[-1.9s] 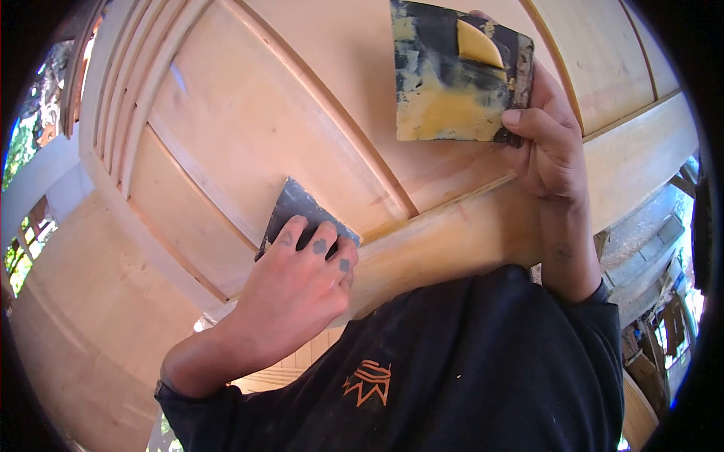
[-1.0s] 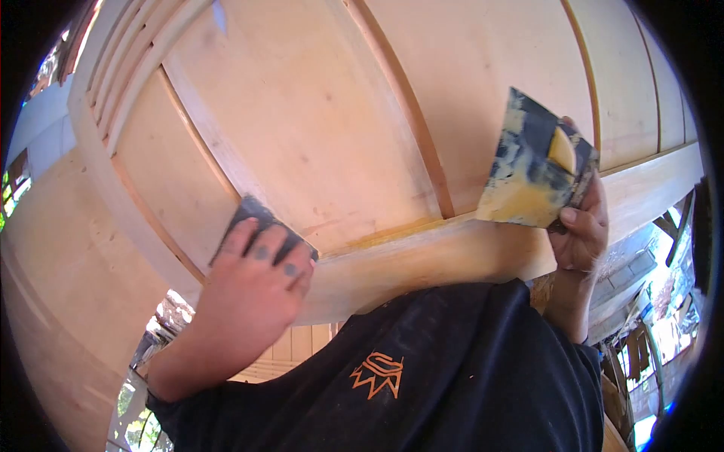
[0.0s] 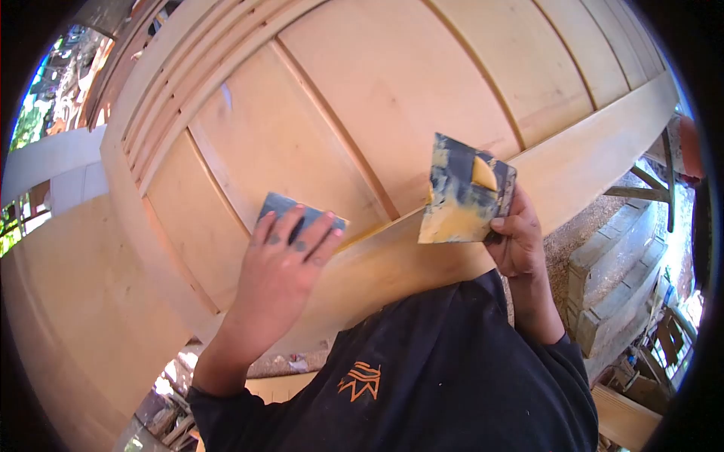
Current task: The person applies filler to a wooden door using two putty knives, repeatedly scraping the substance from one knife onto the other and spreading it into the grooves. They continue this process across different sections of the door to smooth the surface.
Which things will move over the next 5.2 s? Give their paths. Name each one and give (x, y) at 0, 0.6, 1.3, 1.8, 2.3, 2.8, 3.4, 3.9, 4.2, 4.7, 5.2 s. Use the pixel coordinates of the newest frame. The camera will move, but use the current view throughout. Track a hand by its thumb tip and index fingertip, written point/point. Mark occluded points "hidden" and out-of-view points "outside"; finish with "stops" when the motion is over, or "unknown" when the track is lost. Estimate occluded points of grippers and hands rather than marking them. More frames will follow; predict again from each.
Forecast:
small dark putty knife: (297, 224) (301, 225) (263, 225) (281, 236) (320, 228) (361, 307) (416, 295) (326, 228) (336, 270) (379, 259) (273, 312)
wide putty knife with yellow filler: (465, 192) (467, 185) (444, 183) (439, 188) (460, 210) (499, 245) (525, 302) (502, 214) (462, 209) (482, 205) (456, 107)
left hand: (315, 260)/(331, 231) (325, 260)/(334, 244) (288, 263)/(300, 242) (282, 270)/(300, 244) (328, 258)/(340, 250) (375, 323)/(379, 311) (423, 311)/(425, 287) (317, 267)/(359, 233) (333, 313)/(382, 277) (381, 305)/(423, 264) (259, 327)/(266, 299)
right hand: (498, 225)/(483, 161) (496, 211)/(482, 159) (472, 207)/(461, 156) (474, 213)/(450, 153) (506, 251)/(476, 160) (525, 286)/(517, 187) (538, 324)/(548, 243) (535, 266)/(520, 157) (496, 257)/(483, 161) (518, 247)/(498, 159) (495, 131)/(477, 84)

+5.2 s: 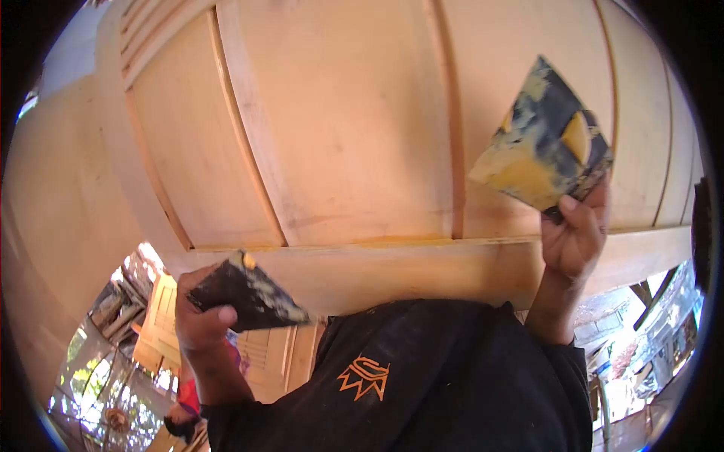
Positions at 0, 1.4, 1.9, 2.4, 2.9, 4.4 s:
small dark putty knife: (247, 294) (269, 244) (290, 251) (296, 245) (290, 179) (317, 247)
wide putty knife with yellow filler: (543, 145) (556, 177) (552, 178) (536, 148) (513, 148) (504, 143)
left hand: (230, 317)/(240, 269) (274, 285)/(290, 250) (304, 290)/(322, 256) (284, 272)/(322, 246) (281, 223)/(309, 183) (318, 286)/(345, 248)
right hand: (569, 204)/(579, 136) (578, 204)/(581, 152) (583, 205)/(585, 155) (573, 194)/(567, 139) (554, 192)/(543, 141) (544, 189)/(537, 138)

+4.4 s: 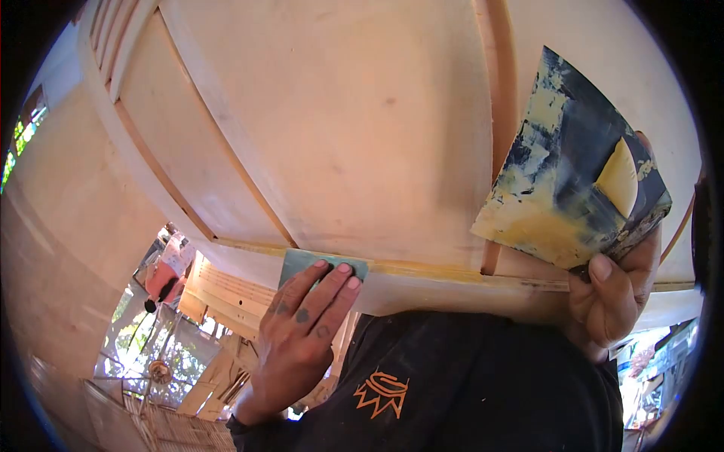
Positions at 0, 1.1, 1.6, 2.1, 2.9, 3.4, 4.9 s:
small dark putty knife: (322, 277) (340, 290) (337, 260) (417, 253) (275, 250) (241, 243) outside
wide putty knife with yellow filler: (571, 172) (589, 171) (579, 168) (586, 161) (595, 151) (588, 166) (469, 439)
left hand: (325, 315)/(352, 282) (317, 310)/(372, 289) (348, 320)/(385, 281) (430, 338)/(447, 297) (306, 303)/(315, 276) (231, 282)/(242, 252) outside
right hand: (603, 266)/(614, 172) (623, 271)/(630, 173) (618, 266)/(624, 152) unknown

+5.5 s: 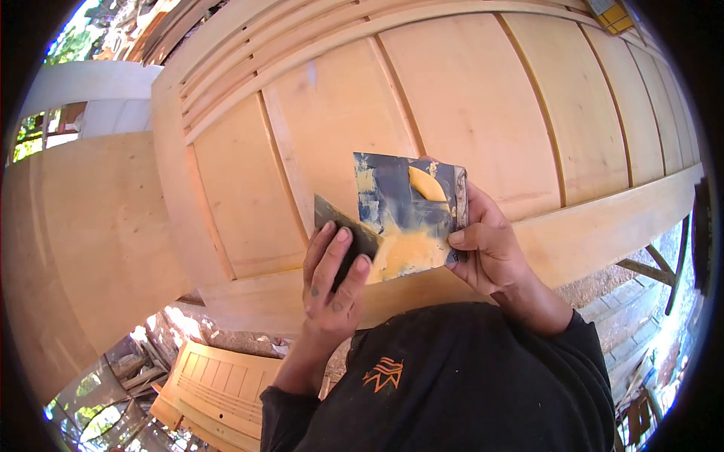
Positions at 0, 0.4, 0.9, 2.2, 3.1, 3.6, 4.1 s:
small dark putty knife: (343, 237) (319, 238) (306, 266) (326, 235) (305, 272) (309, 266) (303, 221)
wide putty knife with yellow filler: (409, 212) (414, 214) (415, 218) (404, 212) (442, 159) (444, 158) (418, 170)
left hand: (350, 269)/(370, 250) (311, 270)/(339, 241) (309, 284)/(287, 249) (322, 273)/(354, 241) (312, 298)/(324, 272) (298, 278)/(324, 264) (292, 245)/(304, 219)
right hand: (458, 242)/(427, 171) (453, 245)/(429, 172) (463, 245)/(432, 174) (441, 244)/(414, 176) (463, 179)/(470, 141) (467, 179)/(474, 148) (447, 179)/(436, 150)

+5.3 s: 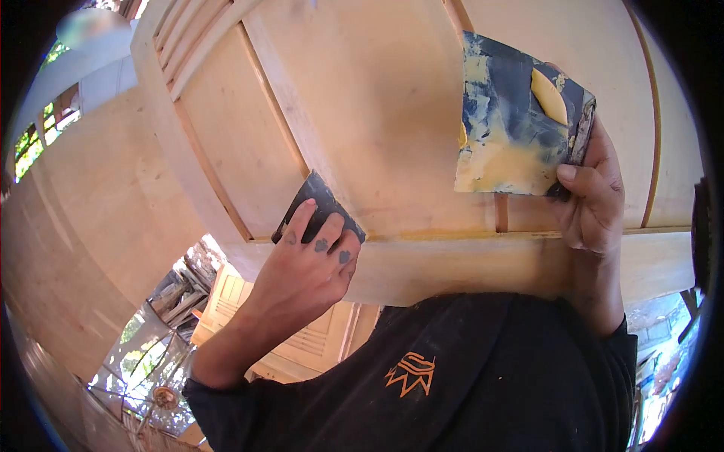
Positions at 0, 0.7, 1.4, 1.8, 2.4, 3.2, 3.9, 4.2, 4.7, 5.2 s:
small dark putty knife: (319, 215) (287, 217) (313, 220) (302, 224) (222, 239) (298, 277) (297, 286) stops
wide putty knife with yellow filler: (520, 118) (529, 116) (519, 120) (517, 124) (515, 126) (591, 166) (595, 172) (602, 183) (598, 174) (592, 204)
left hand: (341, 261)/(348, 248) (310, 258)/(321, 243) (334, 270)/(335, 254) (322, 270)/(336, 253) (226, 272)/(225, 246) (279, 271)/(284, 273) (280, 277)/(283, 277) (276, 274)/(280, 274) stops
right hand: (566, 167)/(551, 89) (570, 166)/(560, 93) (560, 165)/(546, 89) (563, 172)/(545, 95) (557, 172)/(543, 94) (605, 176)/(583, 85) (602, 180)/(585, 101) (610, 184)/(595, 106) (602, 188)/(588, 104) (602, 198)/(597, 112)

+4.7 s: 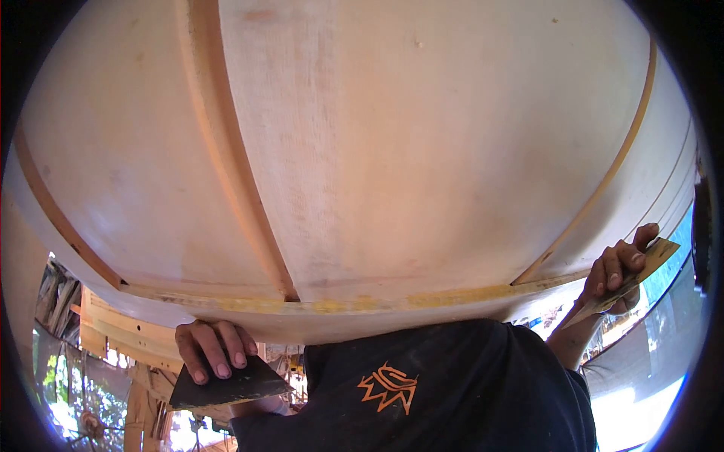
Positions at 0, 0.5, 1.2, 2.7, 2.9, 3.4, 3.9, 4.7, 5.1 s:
small dark putty knife: (228, 384) (225, 382) (238, 388) outside (555, 401) (512, 323) (494, 313) (565, 340) (567, 361)
wide putty knife with yellow filler: (630, 279) (608, 286) (616, 262) (602, 362) (623, 297) (615, 236) (611, 236) (608, 234) (604, 247)
left hand: (194, 377)/(204, 380) (191, 374)/(200, 379) (232, 402)/(191, 368) outside/(549, 437) (519, 424)/(582, 382) (499, 366)/(536, 326) (496, 351)/(517, 314) (554, 374)/(574, 321) (555, 393)/(576, 335)
right hand: (627, 290)/(648, 220) (617, 286)/(640, 216) (613, 312)/(634, 248) (579, 383)/(620, 350) (607, 328)/(635, 292) (612, 284)/(633, 242) (610, 278)/(625, 234) (613, 278)/(617, 234) (614, 285)/(615, 231)

